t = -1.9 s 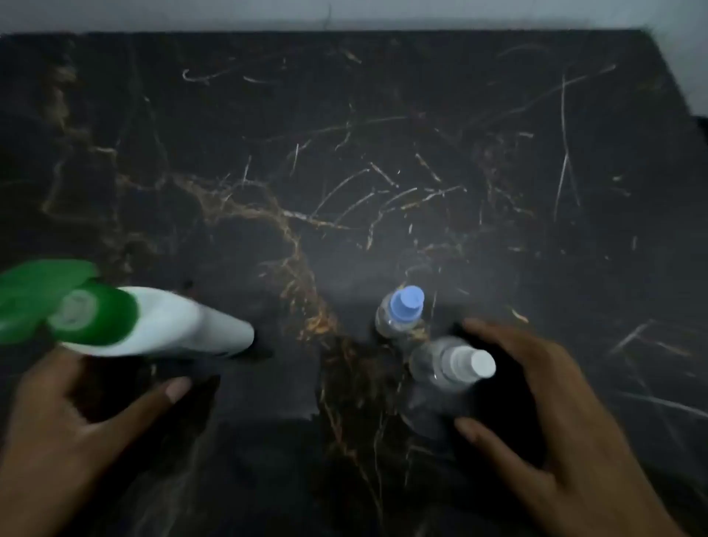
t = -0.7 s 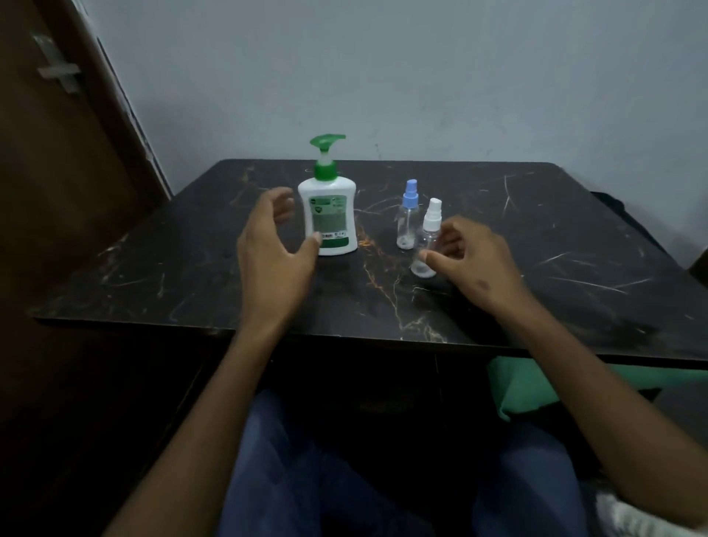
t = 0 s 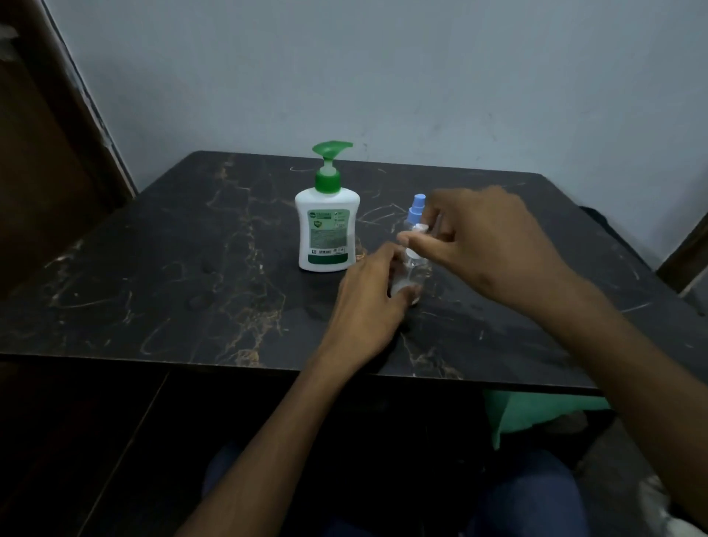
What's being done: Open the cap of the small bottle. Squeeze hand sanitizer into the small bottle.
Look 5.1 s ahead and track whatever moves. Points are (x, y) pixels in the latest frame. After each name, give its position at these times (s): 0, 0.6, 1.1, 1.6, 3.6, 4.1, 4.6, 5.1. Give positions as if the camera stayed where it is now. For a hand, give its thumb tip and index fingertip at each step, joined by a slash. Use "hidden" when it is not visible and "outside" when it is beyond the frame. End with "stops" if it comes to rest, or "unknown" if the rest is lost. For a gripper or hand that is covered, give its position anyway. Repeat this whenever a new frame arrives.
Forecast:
white spray cap with tube: (417, 238) (416, 243) (422, 236) (452, 211) (478, 283) (475, 286) (481, 278) (494, 266)
right hand: (399, 231)/(424, 232) (407, 238)/(424, 241) (396, 242)/(416, 233) (463, 223)/(436, 226) (469, 277)/(477, 280) (468, 289)/(473, 279) (462, 277)/(475, 265) (490, 271)/(490, 255)

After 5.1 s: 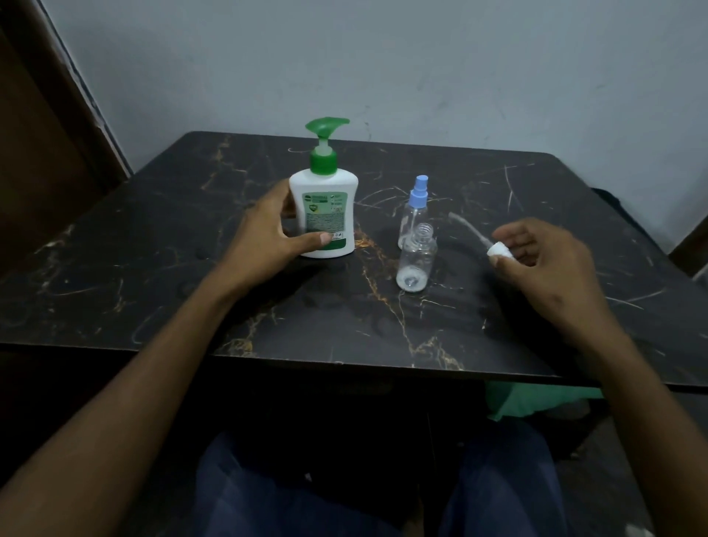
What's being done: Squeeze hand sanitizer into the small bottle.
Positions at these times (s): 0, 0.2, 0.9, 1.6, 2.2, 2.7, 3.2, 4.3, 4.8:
white sanitizer bottle with green pump: (324, 208) (326, 208) (287, 205) (301, 210) (315, 218) (305, 228) (288, 233) stops
small clear bottle: (417, 260) (417, 260) (417, 260) (417, 260) (432, 256) (390, 260) (378, 271) (341, 185) (340, 187)
white spray cap with tube: (499, 252) (495, 217) (448, 231) (395, 247) stops
left hand: (331, 237)/(315, 188) (331, 239)/(322, 193) (295, 239)/(287, 201) (307, 246)/(300, 207) (318, 254)/(314, 211) (296, 265)/(310, 205) (286, 273)/(291, 223) (305, 131)/(311, 131) (338, 99)/(345, 108)
right hand: (494, 257)/(495, 240) (495, 224)/(498, 202) (350, 254)/(339, 227) (404, 280)/(435, 240) (418, 277)/(431, 262) (380, 287)/(394, 257) (369, 296)/(379, 272) (330, 203)/(337, 158) (340, 205)/(352, 183)

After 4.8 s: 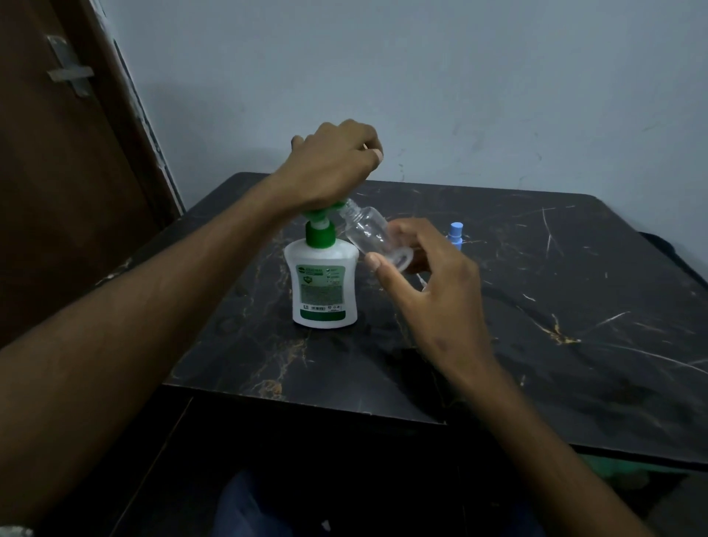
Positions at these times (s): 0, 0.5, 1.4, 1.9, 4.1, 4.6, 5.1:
left hand: (375, 152)/(381, 159) (378, 150)/(383, 168) (403, 130)/(408, 176) (408, 124)/(414, 167) (406, 129)/(422, 152) (407, 146)/(421, 165) (414, 125)/(426, 173)
right hand: (374, 254)/(386, 232) (379, 275)/(396, 236) (389, 276)/(411, 239) (390, 278)/(412, 238) (385, 278)/(405, 248) stops

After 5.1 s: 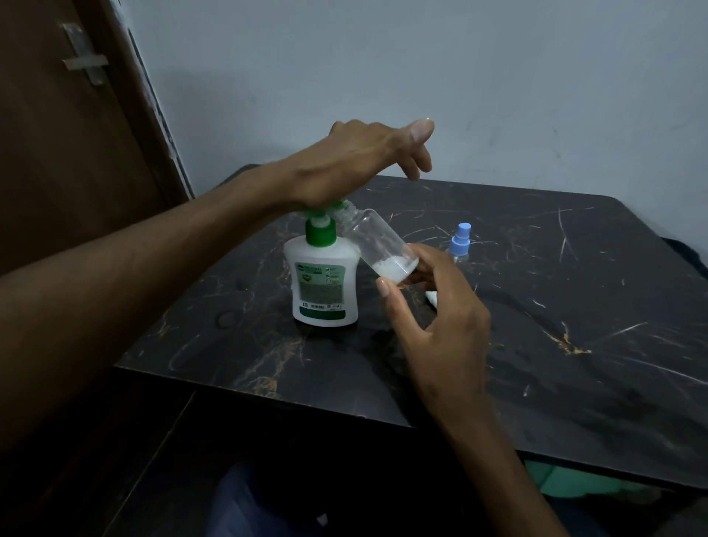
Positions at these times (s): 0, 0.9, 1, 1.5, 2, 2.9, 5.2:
left hand: (420, 119)/(432, 170) (419, 135)/(433, 164) (421, 132)/(436, 162) (425, 133)/(431, 179) (419, 138)/(435, 163) (412, 148)/(433, 168) (429, 140)/(429, 190)

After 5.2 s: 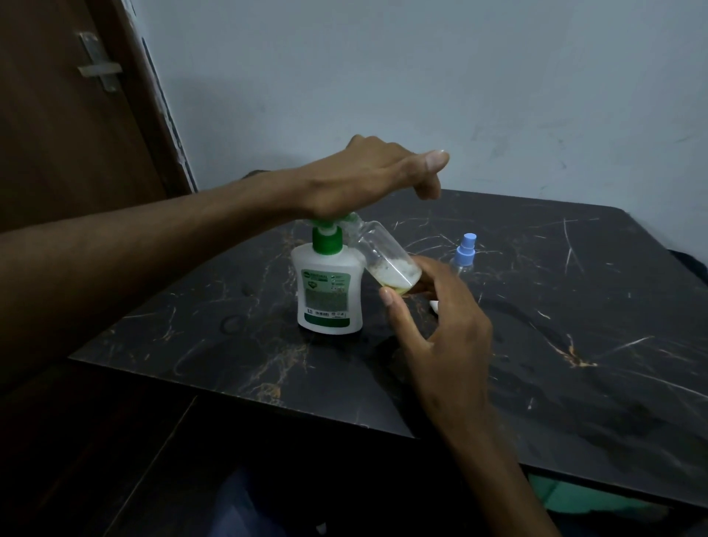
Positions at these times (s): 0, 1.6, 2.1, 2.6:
left hand: (435, 152)/(435, 201) (435, 162)/(449, 177) unknown

